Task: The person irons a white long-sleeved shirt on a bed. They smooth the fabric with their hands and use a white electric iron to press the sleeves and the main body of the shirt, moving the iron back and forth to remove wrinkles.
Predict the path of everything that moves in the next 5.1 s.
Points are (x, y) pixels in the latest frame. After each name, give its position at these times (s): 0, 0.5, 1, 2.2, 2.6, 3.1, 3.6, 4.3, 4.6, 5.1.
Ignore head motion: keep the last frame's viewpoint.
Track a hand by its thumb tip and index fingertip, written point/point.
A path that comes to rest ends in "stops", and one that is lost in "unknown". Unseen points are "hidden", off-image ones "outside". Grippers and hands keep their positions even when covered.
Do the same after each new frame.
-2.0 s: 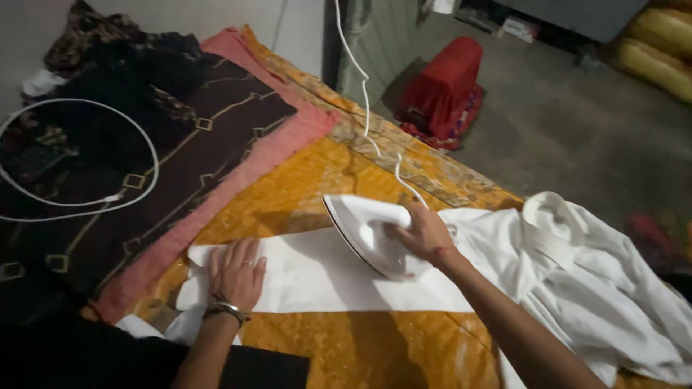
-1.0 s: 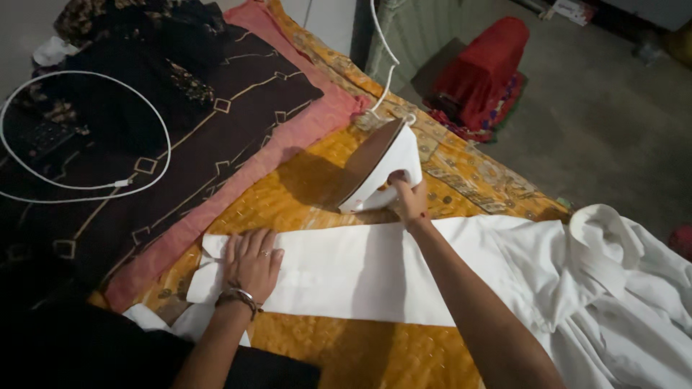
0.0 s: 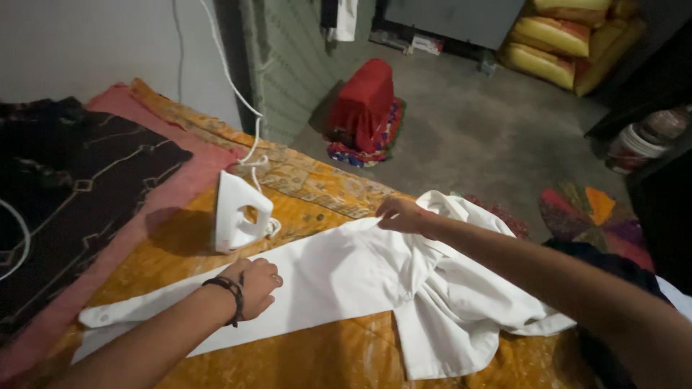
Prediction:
white long-sleeved shirt: (443, 281) (434, 274) (445, 276) (368, 301) (382, 304) (387, 271) (380, 244) (379, 241) (379, 242) (385, 271)
left hand: (266, 300)/(274, 288) (313, 313)/(323, 289) (267, 259)/(262, 249) (251, 324)/(256, 310) (316, 264)/(304, 247) (318, 213)/(307, 208) (367, 255)/(363, 255) (366, 275)/(377, 266) (347, 279)/(360, 271) (315, 305)/(319, 302)
right hand: (379, 225)/(377, 215) (431, 238)/(429, 230) (432, 194)/(428, 186) (410, 248)/(408, 235) (441, 244)/(446, 238) (430, 176)/(437, 172) (413, 216)/(410, 204) (381, 290)/(395, 268) (459, 287)/(456, 286) (463, 381)/(457, 373)

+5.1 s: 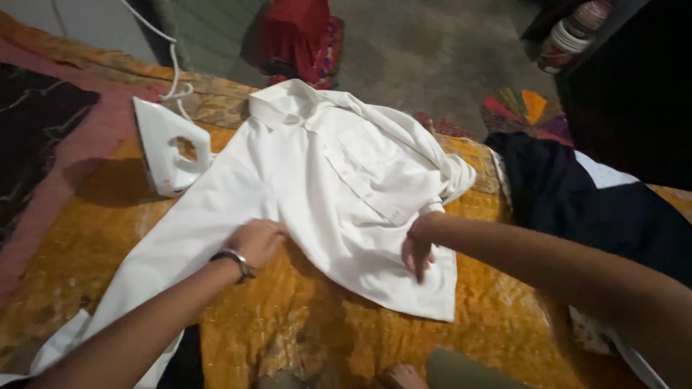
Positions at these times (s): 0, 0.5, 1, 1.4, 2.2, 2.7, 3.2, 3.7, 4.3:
white electric iron: (170, 148) (170, 148) (170, 148) (170, 148) (163, 147) (120, 82) (252, 58) (259, 81) (248, 101)
white long-sleeved shirt: (346, 194) (336, 192) (325, 204) (317, 211) (318, 219) (314, 223) (325, 212) (289, 192) (275, 201)
left hand: (280, 237)/(285, 234) (170, 255)/(153, 249) (109, 293)/(96, 288) (146, 262)/(130, 259) (175, 245)/(151, 237) (176, 233)/(159, 233) (247, 162)/(230, 159) (147, 129)/(130, 124) (70, 222)/(54, 212)
right hand: (426, 278)/(420, 274) (317, 220)/(319, 210) (257, 270)/(264, 262) (281, 184)/(277, 180) (192, 164)/(193, 140) (153, 76)/(155, 62) (272, 44)/(273, 24) (284, 69)/(283, 54) (274, 86)/(272, 68)

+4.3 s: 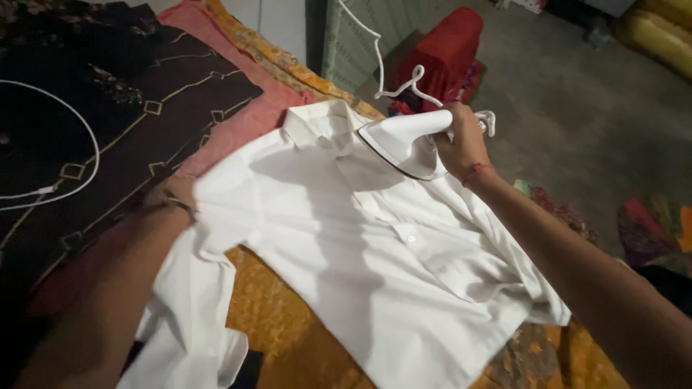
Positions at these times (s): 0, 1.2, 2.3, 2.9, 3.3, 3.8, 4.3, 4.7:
white electric iron: (407, 143) (506, 232) (334, 255) (256, 205) (300, 263) (256, 196) (304, 248) (282, 193)
white long-sleeved shirt: (373, 238) (362, 240) (373, 264) (363, 229) (365, 231) (357, 232) (368, 243) (369, 241)
left hand: (197, 198)/(189, 183) outside/(392, 384) (204, 222)/(192, 214) (176, 212)/(163, 209) (170, 215)/(158, 211) (171, 214)/(162, 212) (164, 209)/(162, 204) (229, 198)/(229, 183)
right hand: (434, 133)/(440, 114) (523, 207)/(522, 188) (321, 233)/(346, 219) (245, 180)/(244, 160) (294, 243)/(287, 221) (251, 167)/(251, 152) (302, 227)/(299, 207) (280, 171)/(278, 154)

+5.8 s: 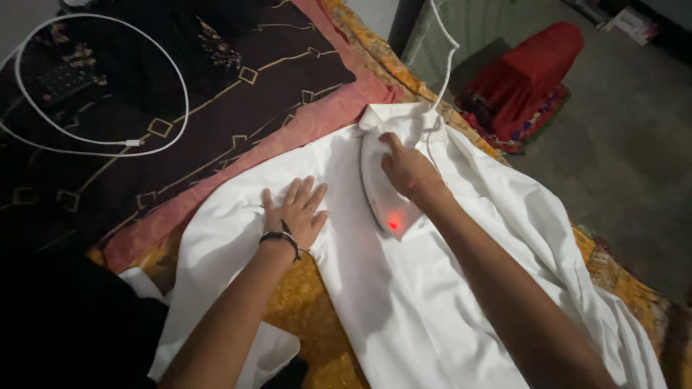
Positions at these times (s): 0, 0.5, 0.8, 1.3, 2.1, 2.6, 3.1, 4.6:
white electric iron: (388, 184) (398, 240) (418, 310) (342, 251) (426, 331) (393, 224) (471, 352) (420, 358)
white long-sleeved shirt: (438, 254) (438, 254) (438, 254) (438, 254) (438, 254) (438, 254) (438, 254) (417, 256)
left hand: (322, 213)/(322, 184) (314, 222)/(316, 191) (306, 236)/(306, 204) (277, 230)/(298, 222) (273, 231)/(291, 212) (292, 248)/(327, 226) (304, 257)/(326, 248) (325, 252)/(320, 259)
right hand: (385, 158)/(385, 139) (392, 215)/(386, 192) (412, 288)/(401, 261) (329, 227)/(325, 202) (421, 312)/(416, 283) (393, 192)/(397, 174) (462, 333)/(456, 299) (425, 370)/(413, 336)

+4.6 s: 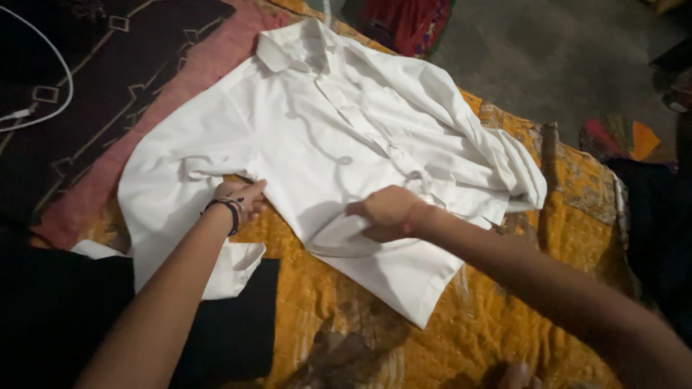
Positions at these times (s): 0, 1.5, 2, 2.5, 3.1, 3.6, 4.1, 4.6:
white electric iron: (360, 229) (443, 241) (342, 194) (308, 187) (283, 171) (278, 175) (268, 147) (267, 141)
white long-sleeved shirt: (346, 162) (347, 163) (352, 162) (365, 169) (361, 166) (359, 159) stops
left hand: (264, 185)/(263, 194) (265, 187)/(261, 199) (233, 164)/(238, 182) (215, 173)/(217, 185) (219, 179)/(217, 190) (220, 144)/(229, 157) (224, 144)/(202, 120) (225, 143)/(208, 119)
right hand: (365, 235)/(351, 215) (454, 242)/(434, 235) (340, 186)/(344, 173) (311, 168)/(314, 160) (261, 146)/(286, 136) (258, 148)/(270, 126) (248, 121)/(260, 101) (247, 113)/(261, 94)

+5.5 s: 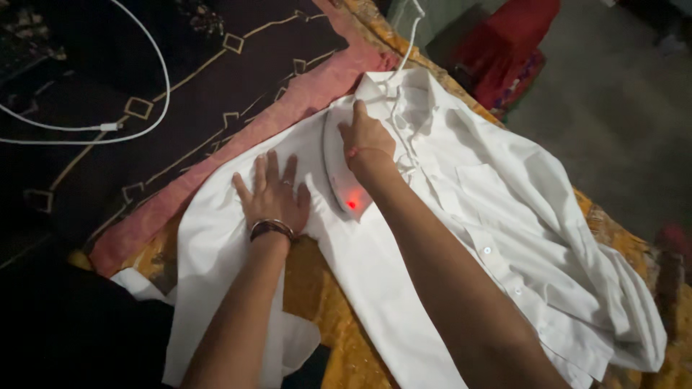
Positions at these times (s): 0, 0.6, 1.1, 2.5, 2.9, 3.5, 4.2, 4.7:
white electric iron: (348, 160) (401, 221) (379, 167) (431, 253) (437, 298) (410, 260) (459, 254) (507, 225)
white long-sleeved shirt: (443, 232) (443, 232) (443, 232) (443, 232) (443, 232) (426, 264) (350, 291) (329, 301)
left hand: (303, 187)/(292, 155) (300, 186)/(290, 156) (298, 189)/(287, 158) (297, 198)/(293, 170) (297, 222)/(294, 196) (321, 225)/(288, 208) (207, 216)/(209, 184) (251, 230)/(243, 214)
right hand: (340, 124)/(359, 112) (396, 190)/(412, 174) (371, 133)/(390, 119) (427, 223)/(444, 205) (423, 271)/(434, 247) (399, 239)/(407, 208) (442, 230)/(443, 191) (507, 200)/(513, 166)

